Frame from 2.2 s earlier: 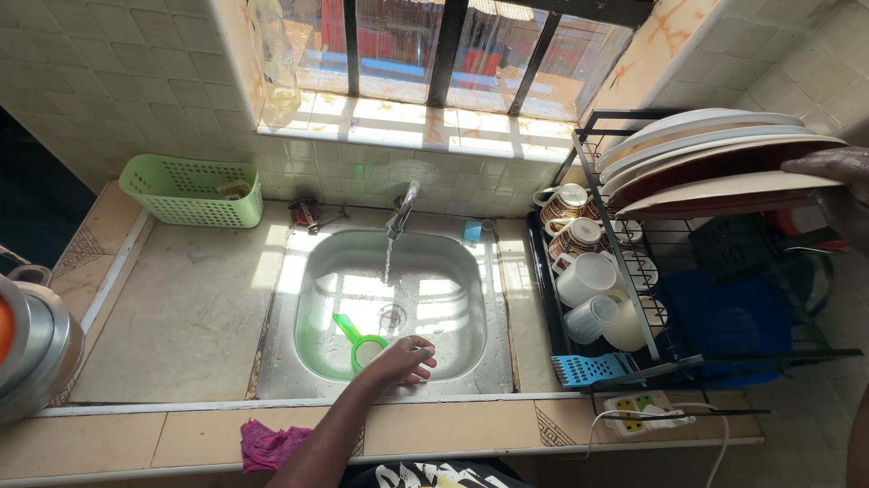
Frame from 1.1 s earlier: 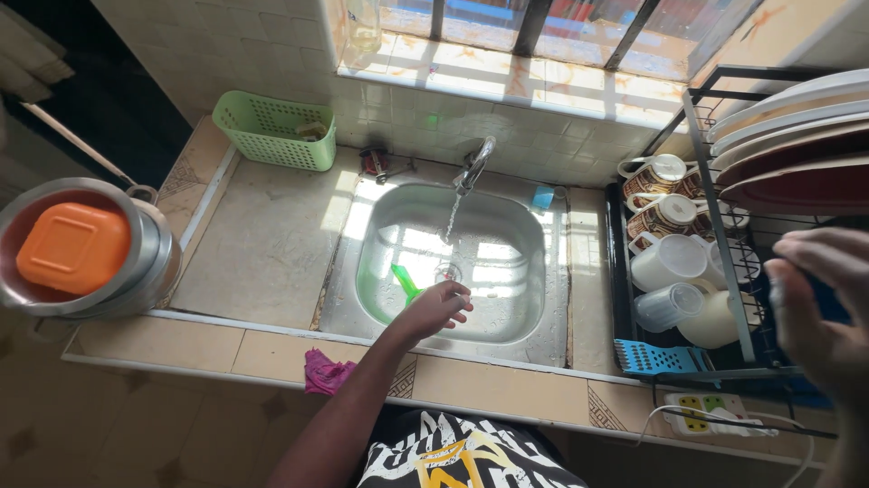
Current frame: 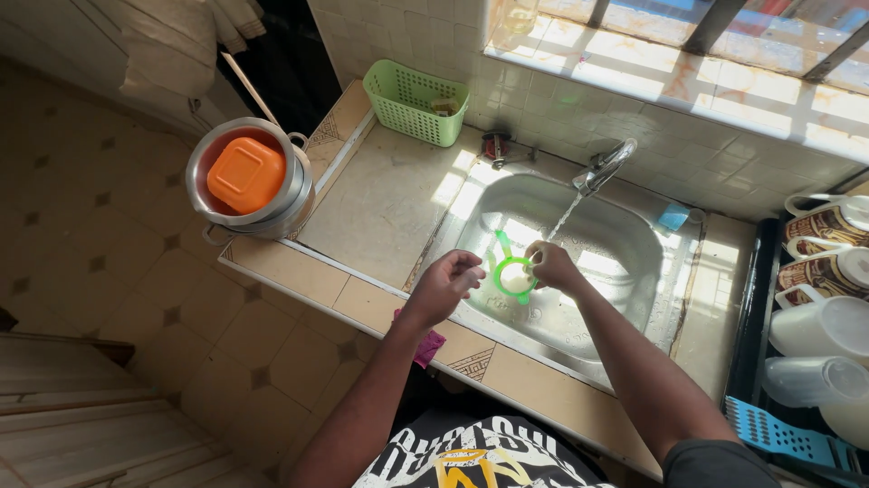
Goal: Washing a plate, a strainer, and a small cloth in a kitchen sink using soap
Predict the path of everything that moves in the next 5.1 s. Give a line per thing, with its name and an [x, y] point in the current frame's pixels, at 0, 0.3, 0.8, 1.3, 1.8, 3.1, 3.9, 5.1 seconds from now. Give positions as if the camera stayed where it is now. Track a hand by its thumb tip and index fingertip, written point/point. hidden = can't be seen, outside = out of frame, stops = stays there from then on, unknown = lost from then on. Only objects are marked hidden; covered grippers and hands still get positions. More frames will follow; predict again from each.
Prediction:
green plastic strainer: [513, 275] [547, 227] [564, 228] [573, 231] [556, 235] [606, 199] [617, 207] [585, 218]
left hand: [479, 270]/[480, 264] [553, 253]/[541, 207] [553, 210]/[551, 212] [555, 214]/[558, 216] [546, 209]/[551, 212] [560, 212]/[560, 211] [549, 210]/[552, 213] [516, 214]/[525, 201]
right hand: [529, 267]/[527, 259] [560, 227]/[553, 226] [580, 213]/[577, 231] [590, 213]/[574, 223] [568, 213]/[556, 225] [638, 193]/[619, 199] [650, 202]/[631, 203] [605, 217]/[597, 212]

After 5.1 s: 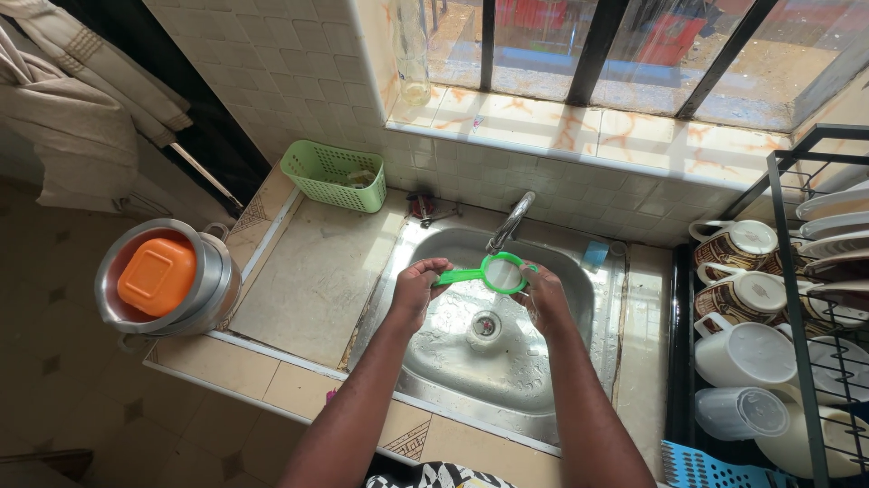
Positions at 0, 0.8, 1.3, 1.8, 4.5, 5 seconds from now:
green plastic strainer: [501, 274] [468, 267] [488, 272] [480, 277] outside hidden
left hand: [438, 278]/[445, 263] [411, 274]/[416, 267] [440, 278]/[443, 271] [463, 305]/[464, 283] [496, 355]/[501, 344] [498, 357]/[499, 343]
right hand: [524, 267]/[519, 262] [489, 264]/[489, 255] [510, 266]/[510, 258] [497, 263]/[495, 263] outside unknown

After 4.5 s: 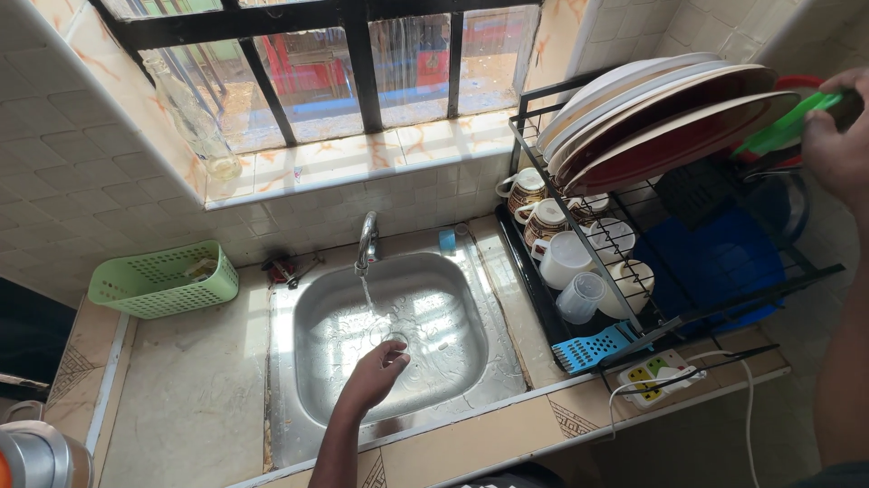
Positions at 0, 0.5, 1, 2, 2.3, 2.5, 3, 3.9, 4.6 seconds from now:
left hand: [405, 357]/[406, 348] [407, 357]/[404, 347] [411, 358]/[407, 347] [388, 367]/[387, 354] [352, 375]/[354, 361] [309, 400]/[309, 384] [257, 487]/[258, 471] outside/[262, 479] outside/[263, 486]

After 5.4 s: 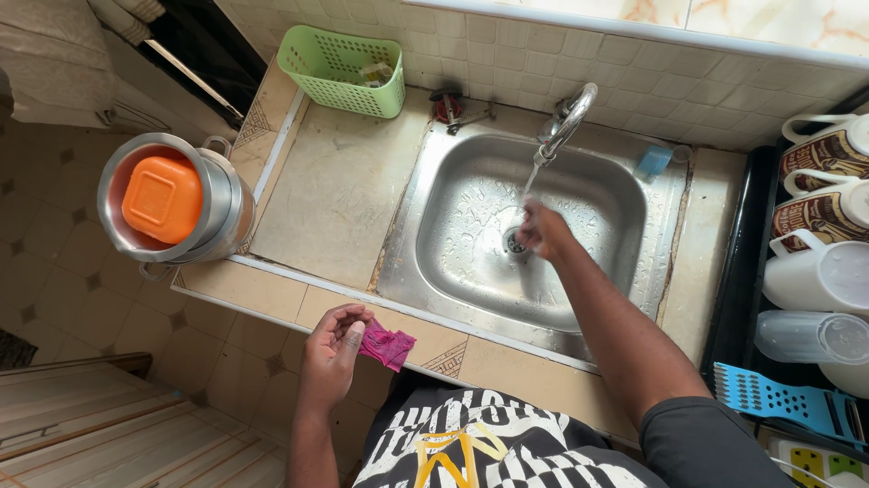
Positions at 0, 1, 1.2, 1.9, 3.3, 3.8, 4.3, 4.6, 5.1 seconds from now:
small blue plastic cup: [653, 161] [653, 161] [653, 161] [653, 161] [653, 161] [653, 161] [657, 150] [644, 151] [392, 350]
left hand: [358, 324]/[364, 310] [352, 333]/[357, 317] [352, 334]/[355, 319] [339, 354]/[342, 338] [357, 371]/[363, 357] [361, 373]/[369, 359] [355, 378]/[363, 361] [352, 375]/[358, 361] [350, 331]/[386, 321]
right hand: [526, 202]/[525, 213] [556, 158]/[533, 162] [532, 228]/[535, 232] [443, 222]/[459, 223] [503, 255]/[502, 256] [528, 265]/[525, 263] [643, 158]/[670, 137] [646, 156]/[641, 142] [398, 367]/[376, 345]

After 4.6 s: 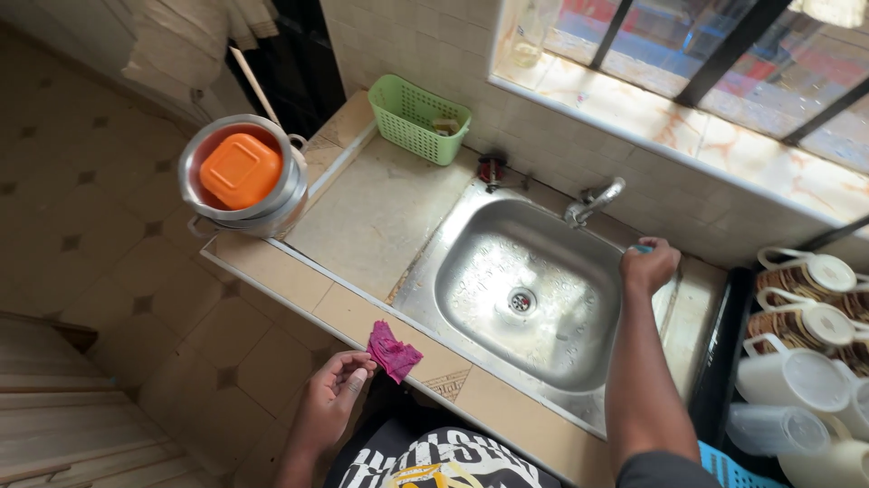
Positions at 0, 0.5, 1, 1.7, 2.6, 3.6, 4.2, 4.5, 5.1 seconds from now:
small blue plastic cup: [642, 249] [409, 353] [363, 367] [383, 344] [444, 319] [540, 258] [541, 236] stops
left hand: [362, 371]/[370, 360] [376, 326]/[408, 329] [342, 342]/[362, 351] [367, 319]/[382, 333] [429, 295]/[444, 297] [545, 250]/[538, 258] [535, 230]/[541, 229] [528, 230]/[529, 236] [535, 221]/[538, 229]
right hand: [643, 253]/[642, 241] [416, 367]/[406, 339] [397, 383]/[389, 342] [395, 359]/[385, 355] [456, 316]/[458, 320] [547, 257]/[546, 260] [528, 245]/[528, 253] [529, 257]/[530, 260] [540, 239]/[538, 245]

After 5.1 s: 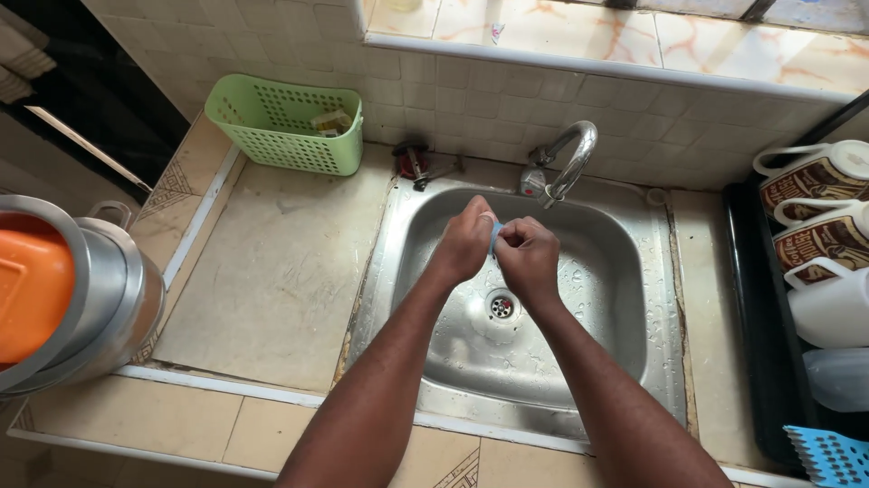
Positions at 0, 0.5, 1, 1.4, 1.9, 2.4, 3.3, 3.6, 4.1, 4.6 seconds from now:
small blue plastic cup: [494, 236] [499, 226] [502, 234] [501, 232] [507, 231] [500, 236] [492, 222] [499, 226] [503, 227] [519, 234]
small magenta cloth: hidden [503, 241] [508, 252] [509, 251] [510, 249] [507, 257] [507, 213] [524, 211] [520, 214] [534, 219]
left hand: [488, 217]/[494, 225] [493, 199]/[513, 208] [501, 221]/[510, 217] [500, 209]/[495, 243] [504, 237]/[517, 206] [500, 227]/[512, 215] [502, 231]/[496, 208] [513, 243]/[507, 217] [516, 241]/[501, 213] [535, 253]/[509, 222]
right hand: [500, 236]/[501, 245] [505, 231]/[505, 230] [502, 236]/[507, 240] [517, 233]/[512, 232] [499, 234]/[505, 239] [500, 237]/[504, 241] [518, 216]/[501, 204] [514, 205]/[516, 213] [520, 213]/[503, 207] [535, 215]/[524, 206]

